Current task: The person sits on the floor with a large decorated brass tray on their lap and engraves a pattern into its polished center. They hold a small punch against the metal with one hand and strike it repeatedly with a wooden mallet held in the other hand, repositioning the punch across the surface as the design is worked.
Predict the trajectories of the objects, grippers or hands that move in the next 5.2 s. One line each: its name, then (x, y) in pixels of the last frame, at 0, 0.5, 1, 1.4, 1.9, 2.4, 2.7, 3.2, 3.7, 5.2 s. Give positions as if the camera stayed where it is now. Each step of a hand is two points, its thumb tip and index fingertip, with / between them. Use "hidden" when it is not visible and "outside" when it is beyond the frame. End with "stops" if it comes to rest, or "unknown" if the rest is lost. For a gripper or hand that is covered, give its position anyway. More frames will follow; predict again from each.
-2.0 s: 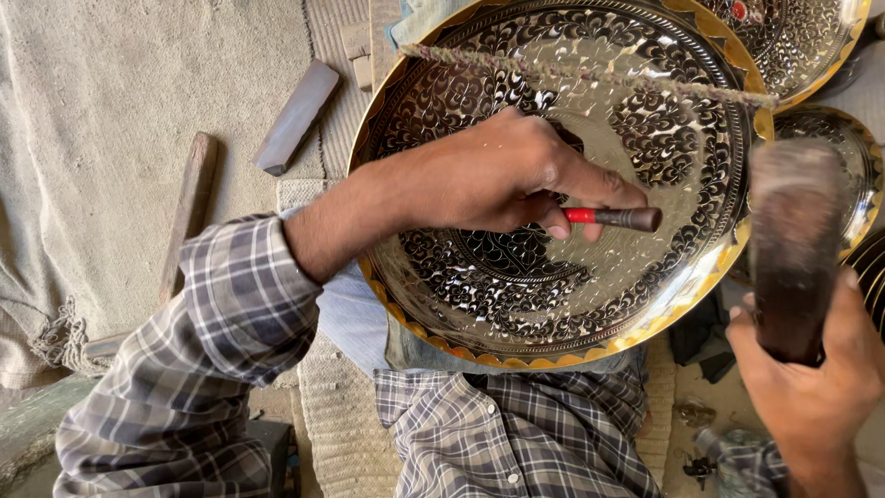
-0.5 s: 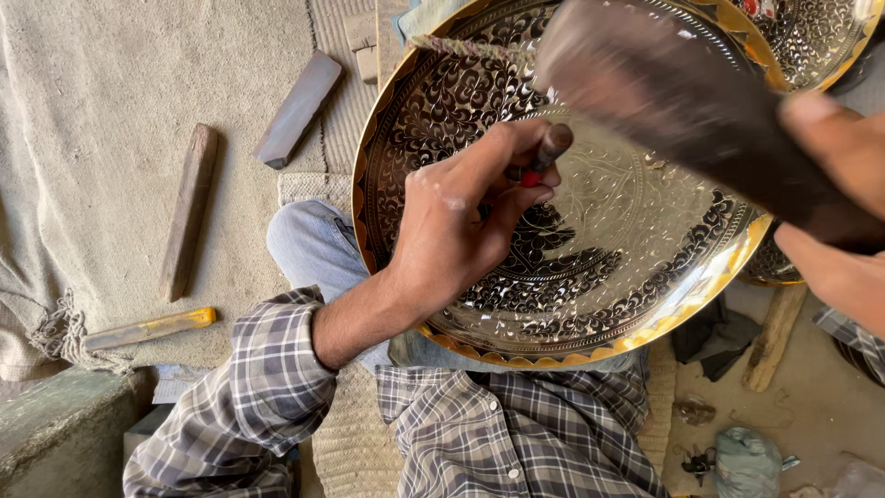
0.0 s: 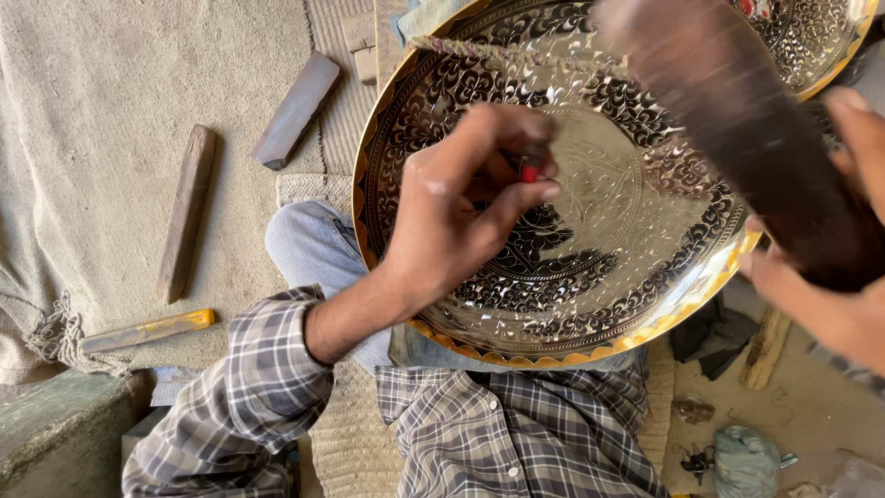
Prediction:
small metal punch with red band: (534, 156) (608, 225) (610, 241) (610, 249) (604, 261) (596, 266) (626, 235) (612, 253) (612, 239) (612, 238)
dark wooden mallet: (758, 145) (747, 316) (764, 413) (763, 405) (718, 347) (731, 376) (740, 365) (768, 404) (702, 294) (750, 289)
left hand: (550, 176)/(547, 132) (578, 238)/(664, 205) (570, 250)/(656, 226) (569, 254)/(664, 244) (564, 272)/(654, 271) (560, 270)/(645, 275) (584, 250)/(669, 219) (577, 267)/(665, 251) (589, 231)/(655, 233) (579, 238)/(657, 222)
right hand: (758, 263)/(798, 158) (661, 376)/(759, 312) (670, 404)/(820, 422) (657, 394)/(811, 412) (635, 381)/(743, 359) (627, 388)/(741, 375) (614, 392)/(744, 370) (671, 381)/(816, 398) (674, 362)/(737, 329) (685, 330)/(786, 301)

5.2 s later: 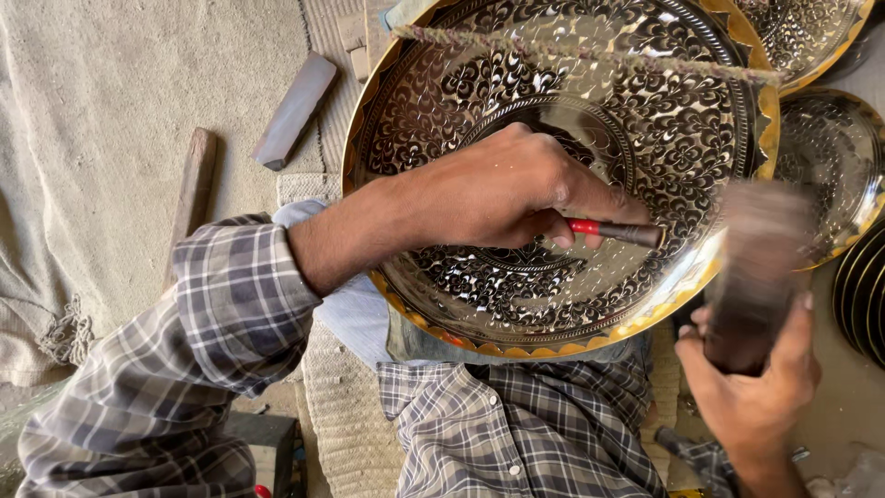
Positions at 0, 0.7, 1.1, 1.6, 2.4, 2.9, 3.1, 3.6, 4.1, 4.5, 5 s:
small metal punch with red band: (610, 230) (583, 165) (589, 179) (559, 161) (544, 148) (582, 186) (597, 207) (594, 268) (604, 245) (608, 213) (605, 205)
dark wooden mallet: (754, 279) (771, 265) (832, 221) (735, 142) (810, 156) (809, 374) (711, 262) (736, 362) (688, 321) (789, 347) (767, 229)
left hand: (577, 231)/(655, 211) (570, 194)/(612, 135) (570, 201)/(615, 148) (536, 176)/(563, 128) (553, 175)/(551, 118) (569, 215)/(607, 165) (560, 215)/(632, 195) (563, 263)/(632, 277) (578, 242)/(640, 237) (567, 229)/(646, 202) (545, 210)/(631, 181)
right hand: (689, 323)/(790, 290) (722, 314)/(827, 282) (768, 292)/(787, 287) (771, 232)/(775, 193) (755, 279)/(761, 235) (790, 366)/(807, 325) (675, 346)/(756, 282) (639, 381)/(754, 377) (626, 381)/(717, 349) (705, 348)/(826, 316) (723, 288)/(786, 238)

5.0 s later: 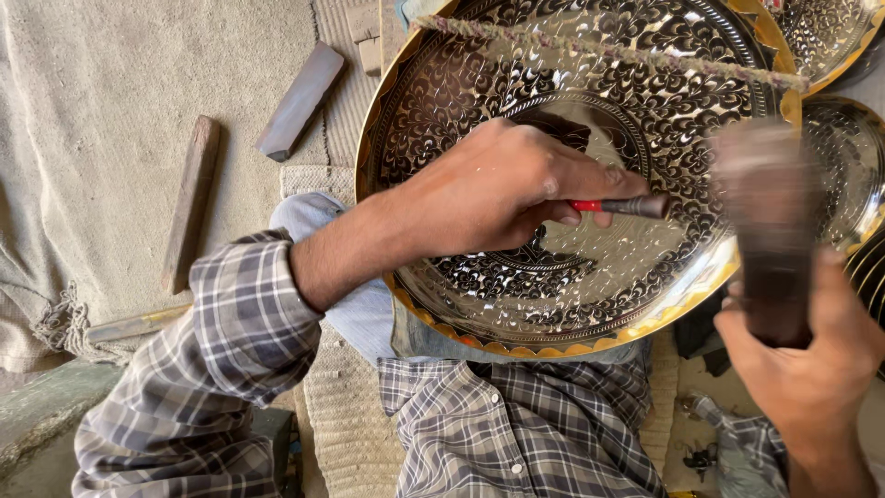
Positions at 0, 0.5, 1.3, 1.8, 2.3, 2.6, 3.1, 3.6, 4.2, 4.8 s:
small metal punch with red band: (613, 206) (569, 159) (587, 162) (604, 196) (620, 207) (616, 211) (551, 145) hidden hidden (449, 127)
dark wooden mallet: (772, 235) (750, 162) (754, 186) (841, 311) (743, 281) (775, 264) (750, 183) (718, 285) (664, 304) (849, 322)
left hand: (551, 209)/(640, 183) (548, 177)/(577, 126) (569, 184)/(598, 134) (569, 212)/(632, 177) (578, 226)/(660, 202) (562, 221)/(641, 203) (549, 164)/(565, 112) (318, 230)/(337, 209) (333, 222)/(352, 208) (461, 164)/(457, 105)
right hand: (725, 293)/(791, 244) (776, 260)/(785, 210) (763, 269)/(815, 179) (765, 305)/(793, 304) (706, 332)/(796, 301) (736, 312)/(797, 296) (771, 275)/(812, 212) (677, 267)/(729, 240) (669, 302)/(675, 255) (839, 361)/outside

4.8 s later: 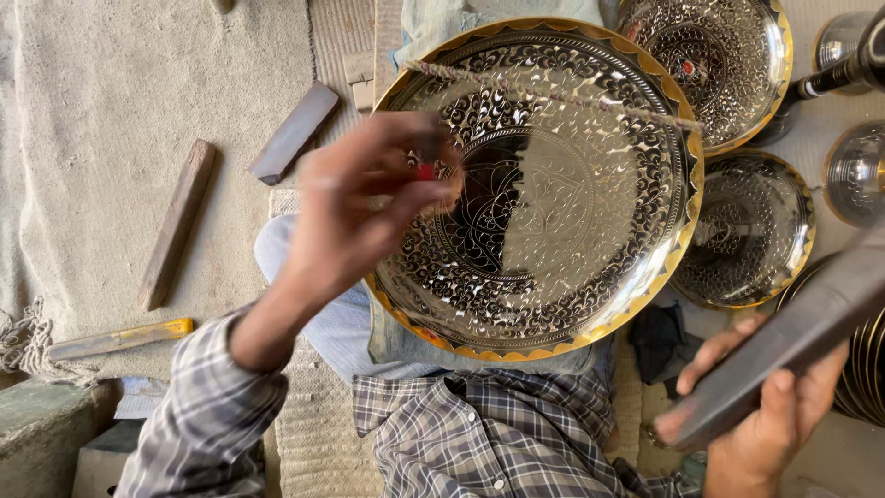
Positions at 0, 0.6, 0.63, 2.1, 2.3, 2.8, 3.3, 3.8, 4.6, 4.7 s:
small metal punch with red band: (430, 156) (581, 190) (581, 193) (572, 173) (567, 170) (577, 194) (580, 198) (562, 176) (480, 167) (478, 173)
dark wooden mallet: (781, 343) (759, 311) (759, 311) (729, 204) (725, 187) (737, 228) (799, 324) (744, 195) (649, 110) (622, 146)
left hand: (440, 189)/(437, 137) (551, 212)/(609, 170) (552, 213)/(612, 172) (553, 200)/(594, 141) (549, 193)/(593, 133) (540, 205)/(605, 166) (540, 208)/(604, 173) (540, 193)/(583, 145) (489, 182)/(476, 149) (491, 184)/(472, 153)
right hand: (774, 378)/(810, 315) (656, 366)/(731, 316) (658, 366)/(738, 317) (717, 286)/(792, 214) (724, 279)/(792, 188) (707, 302)/(756, 229) (743, 308)/(764, 312) (725, 278)/(768, 206) (728, 183)/(720, 128) (726, 182)/(719, 133)

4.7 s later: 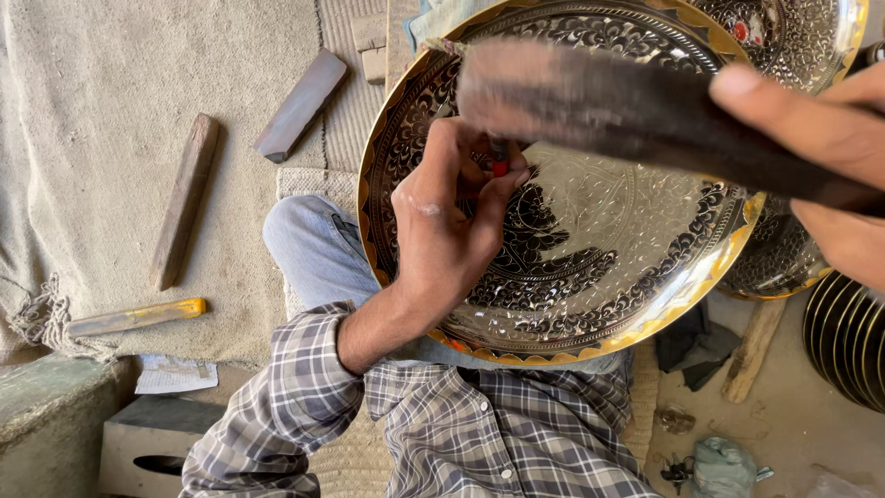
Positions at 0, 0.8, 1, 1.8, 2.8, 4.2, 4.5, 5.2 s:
small metal punch with red band: (499, 156) (590, 174) (598, 194) (533, 137) (536, 160) (581, 167) (590, 181) (583, 168)
dark wooden mallet: (657, 122) (847, 311) (756, 253) (744, 274) (688, 143) (810, 187) (840, 284) (833, 160)
left hand: (513, 168)/(494, 135) (563, 200)/(618, 154) (561, 199)/(632, 175) (541, 155)/(554, 103) (539, 164)/(546, 128) (557, 196)/(611, 134) (553, 198)/(618, 157) (552, 191)/(613, 139)
right hand: (772, 165)/(771, 109) (781, 312)/(806, 289) (735, 313)/(783, 283) (726, 302)/(802, 290) (779, 231)/(789, 125) (753, 265)/(795, 243) (790, 265)/(807, 272) (760, 264)/(782, 233)

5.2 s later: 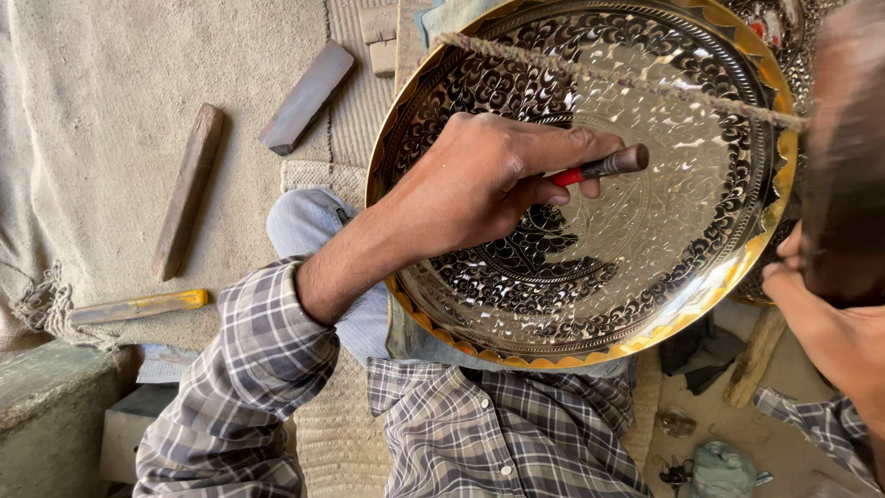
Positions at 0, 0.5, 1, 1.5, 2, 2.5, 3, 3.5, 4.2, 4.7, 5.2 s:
small metal punch with red band: (593, 169) (562, 151) (534, 154) (506, 158) (488, 183) (493, 190) (498, 167) (561, 147) (598, 172) (580, 156) (524, 151)
dark wooden mallet: (848, 166) (750, 141) (833, 86) (757, 59) (629, 93) (622, 126) (656, 122) (844, 98) (747, 203) (832, 122) (706, 98)
left hand: (560, 191)/(626, 140) (544, 172)/(573, 121) (536, 173)/(538, 134) (520, 176)/(508, 138) (507, 187)/(485, 178) (504, 190)/(475, 191) (519, 170)/(486, 126) (554, 177)/(572, 116) (575, 188)/(638, 144) (556, 171)/(604, 118) (530, 174)/(524, 131)
right hand: (768, 270)/(792, 239) (783, 244)/(798, 225) (764, 187)/(774, 163) (740, 122)/(736, 105) (764, 163)/(727, 112) (696, 95)/(706, 153) (795, 146)/(748, 102) (813, 215)/(815, 164) (772, 281)/(829, 199) (791, 234)/(800, 205) (785, 183)/(775, 92)

